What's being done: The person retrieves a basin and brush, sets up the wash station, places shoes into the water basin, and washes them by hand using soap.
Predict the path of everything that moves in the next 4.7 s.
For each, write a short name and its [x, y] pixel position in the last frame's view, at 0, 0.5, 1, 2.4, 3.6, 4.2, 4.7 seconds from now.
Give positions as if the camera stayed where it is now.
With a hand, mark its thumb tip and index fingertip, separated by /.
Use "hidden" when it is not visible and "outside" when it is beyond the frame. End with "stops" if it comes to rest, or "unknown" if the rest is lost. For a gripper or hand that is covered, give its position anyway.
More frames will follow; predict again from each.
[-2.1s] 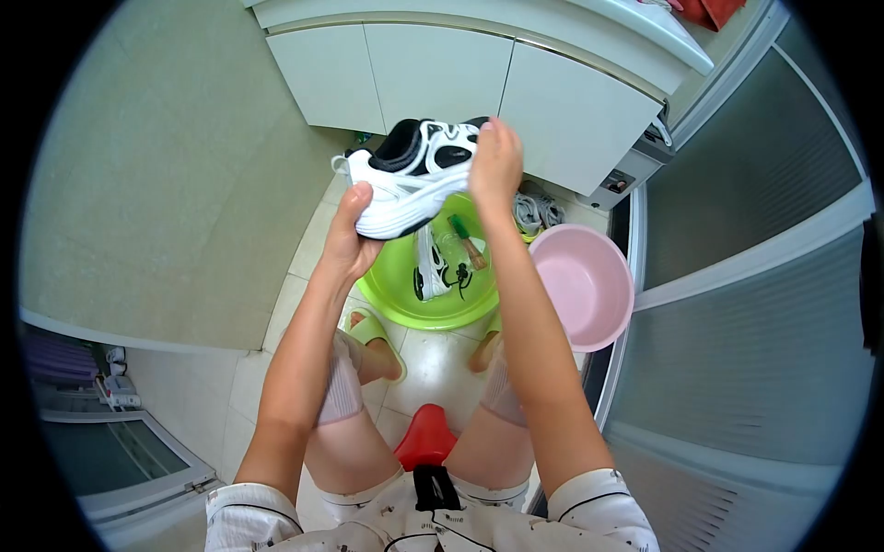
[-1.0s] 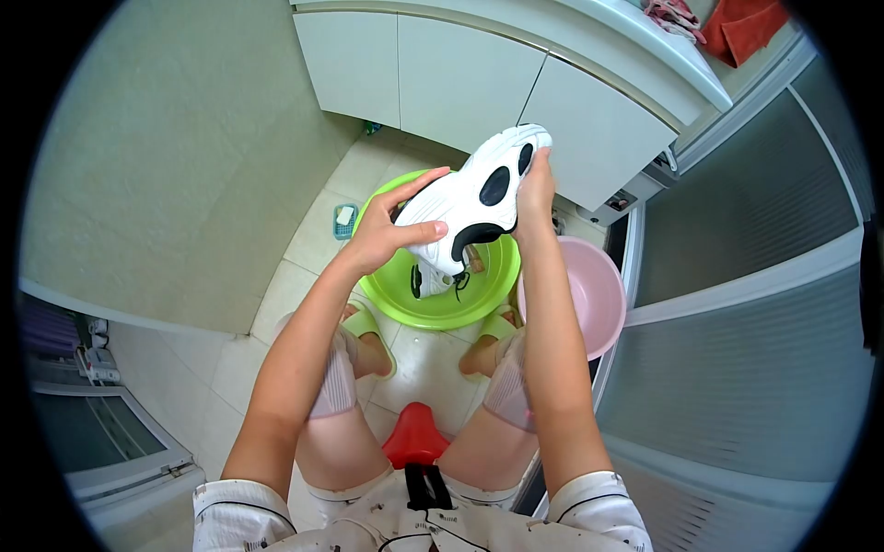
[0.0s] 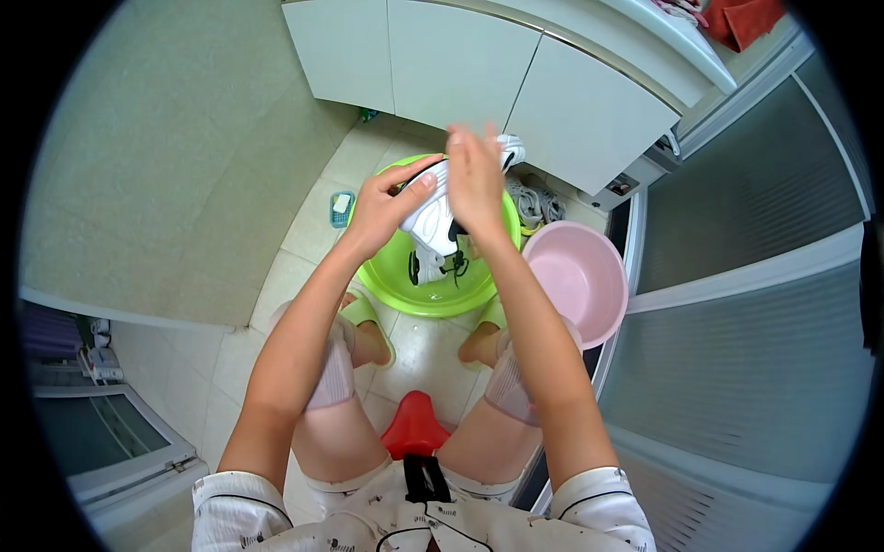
white and black sneaker: [445, 196] [470, 194] [444, 187] [439, 149] [439, 139] [436, 154] [434, 193]
left hand: [433, 180]/[437, 166] [390, 160]/[417, 168] [414, 159]/[432, 167] [408, 152]/[447, 151] [397, 145]/[419, 147] [392, 155]/[419, 156] [393, 180]/[413, 187]
right hand: [456, 140]/[451, 131] [392, 176]/[409, 147] [434, 152]/[438, 141] [478, 140]/[502, 127] [483, 152]/[467, 165] [452, 174]/[475, 150] [492, 136]/[492, 152]

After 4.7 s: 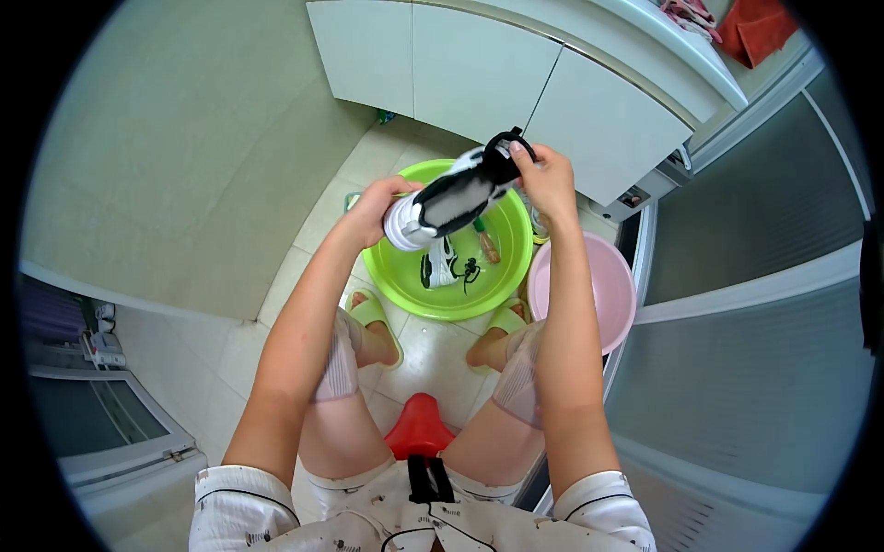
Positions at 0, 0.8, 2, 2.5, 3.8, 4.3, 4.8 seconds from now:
white and black sneaker: [453, 196] [444, 233] [457, 222] [446, 188] [456, 163] [457, 152] [449, 147]
left hand: [413, 182]/[432, 190] [447, 162]/[462, 173] [408, 147]/[458, 147] [431, 154]/[460, 153] [446, 195]/[439, 175] [444, 164]/[457, 158] [430, 150]/[455, 160]
right hand: [513, 143]/[511, 159] [489, 143]/[492, 146] [419, 154]/[414, 149] [491, 155]/[455, 155] [516, 118]/[516, 125] [542, 121]/[519, 119] [489, 136]/[460, 161]

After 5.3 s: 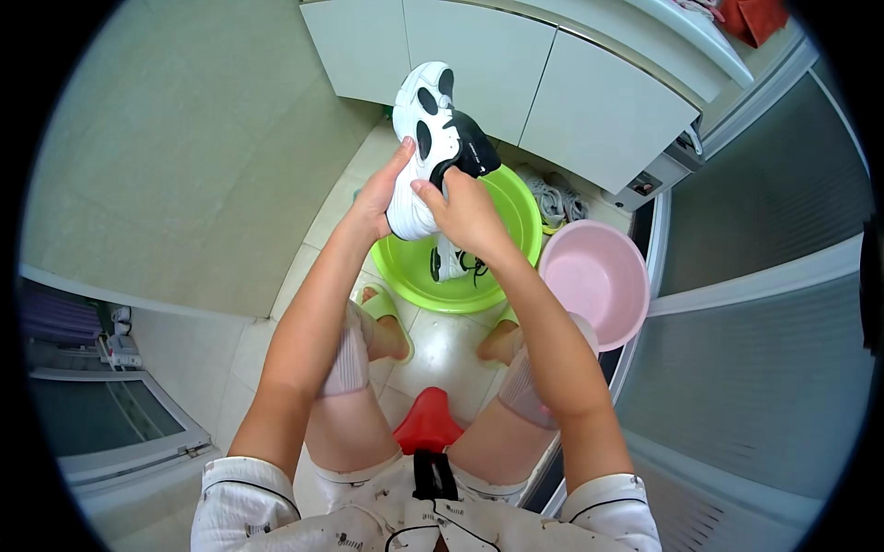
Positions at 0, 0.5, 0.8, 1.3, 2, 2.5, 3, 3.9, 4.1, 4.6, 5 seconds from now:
white and black sneaker: [428, 146] [423, 144] [438, 143] [442, 148] [422, 148] [416, 140] [425, 145] [438, 144] [435, 145] [447, 135] [441, 132]
left hand: [409, 138]/[439, 150] [403, 134]/[430, 145] [405, 151]/[428, 158] [386, 141]/[406, 142] [354, 136]/[386, 135] [354, 136]/[385, 134] [384, 149]/[393, 144] [394, 150]/[406, 146] [410, 158]/[406, 138] [432, 168]/[410, 126] [405, 155]/[406, 146]
right hand: [414, 187]/[434, 191] [406, 194]/[426, 190] [409, 183]/[430, 180] [390, 185]/[402, 189] [415, 196]/[411, 175] [413, 189]/[402, 168] [428, 205]/[404, 179] [427, 177]/[414, 162] [452, 159]/[444, 150] [457, 159]/[460, 161] [412, 156]/[406, 136]

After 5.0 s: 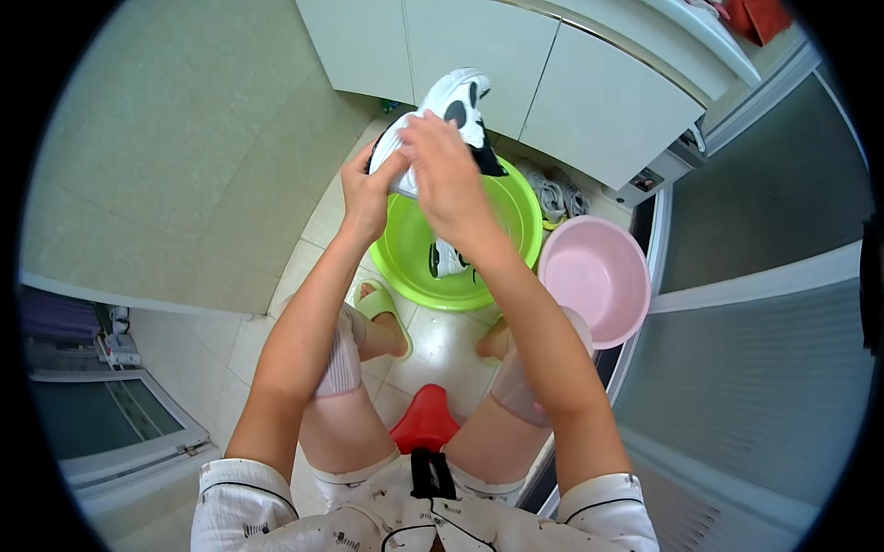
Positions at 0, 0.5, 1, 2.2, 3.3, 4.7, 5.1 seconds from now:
white and black sneaker: [439, 127] [449, 148] [450, 155] [463, 204] [490, 157] [499, 184] [508, 185]
left hand: [402, 151]/[403, 141] [399, 155]/[415, 152] [417, 163]/[425, 155] [426, 203]/[439, 169] [468, 218]/[446, 150] [503, 214]/[491, 161] [506, 227]/[509, 163]
right hand: [409, 153]/[403, 132] [418, 142]/[402, 134] [449, 137]/[462, 109] [496, 124]/[496, 141] [556, 123]/[564, 139] [544, 148]/[527, 137] [535, 141]/[539, 145]

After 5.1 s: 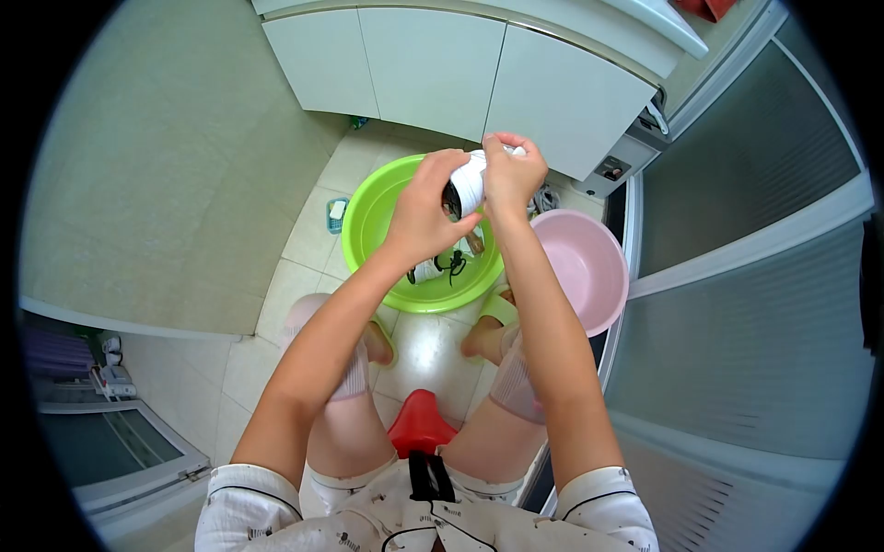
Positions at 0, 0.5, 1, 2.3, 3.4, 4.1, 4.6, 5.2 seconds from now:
white and black sneaker: [470, 179] [435, 170] [414, 147] [306, 212] [317, 148] [390, 182] [390, 147] [436, 194]
left hand: [470, 217]/[467, 157] [416, 146]/[448, 154] [429, 156]/[377, 149] [296, 214]/[308, 210] [306, 150]/[318, 148] [371, 179]/[397, 173] [369, 160]/[389, 138] [439, 234]/[412, 148]
right hand: [491, 137]/[496, 141] [468, 132]/[467, 134] [484, 151]/[474, 157] [338, 199]/[339, 199] [311, 198]/[317, 156] [374, 297]/[372, 233] [356, 207]/[392, 146] [406, 82]/[449, 49]

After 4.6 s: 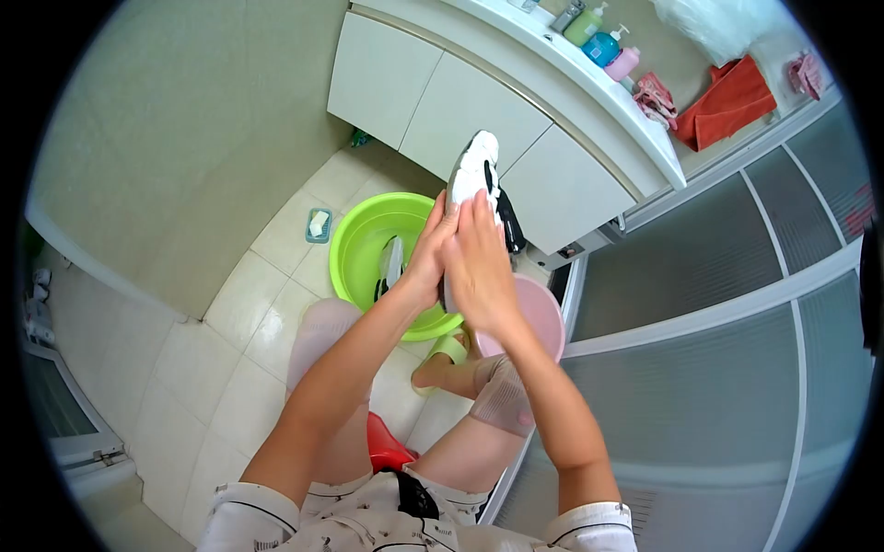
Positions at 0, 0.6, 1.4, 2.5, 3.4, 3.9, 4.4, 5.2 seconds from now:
white and black sneaker: [477, 200] [494, 247] [476, 240] [500, 219] [500, 224] [467, 232] [444, 203] [450, 218]
left hand: [459, 204]/[462, 188] [501, 278]/[480, 204] [449, 224]/[481, 232] [453, 230]/[452, 214] [446, 219]/[452, 212] [443, 204]/[482, 219] [447, 225]/[429, 195] [429, 218]/[460, 216]
right hand: [449, 238]/[476, 199] [505, 156]/[532, 141] [531, 170]/[510, 180] [464, 222]/[473, 190] [452, 226]/[468, 192] [526, 189]/[499, 225] [488, 198]/[486, 206] [427, 251]/[442, 214]

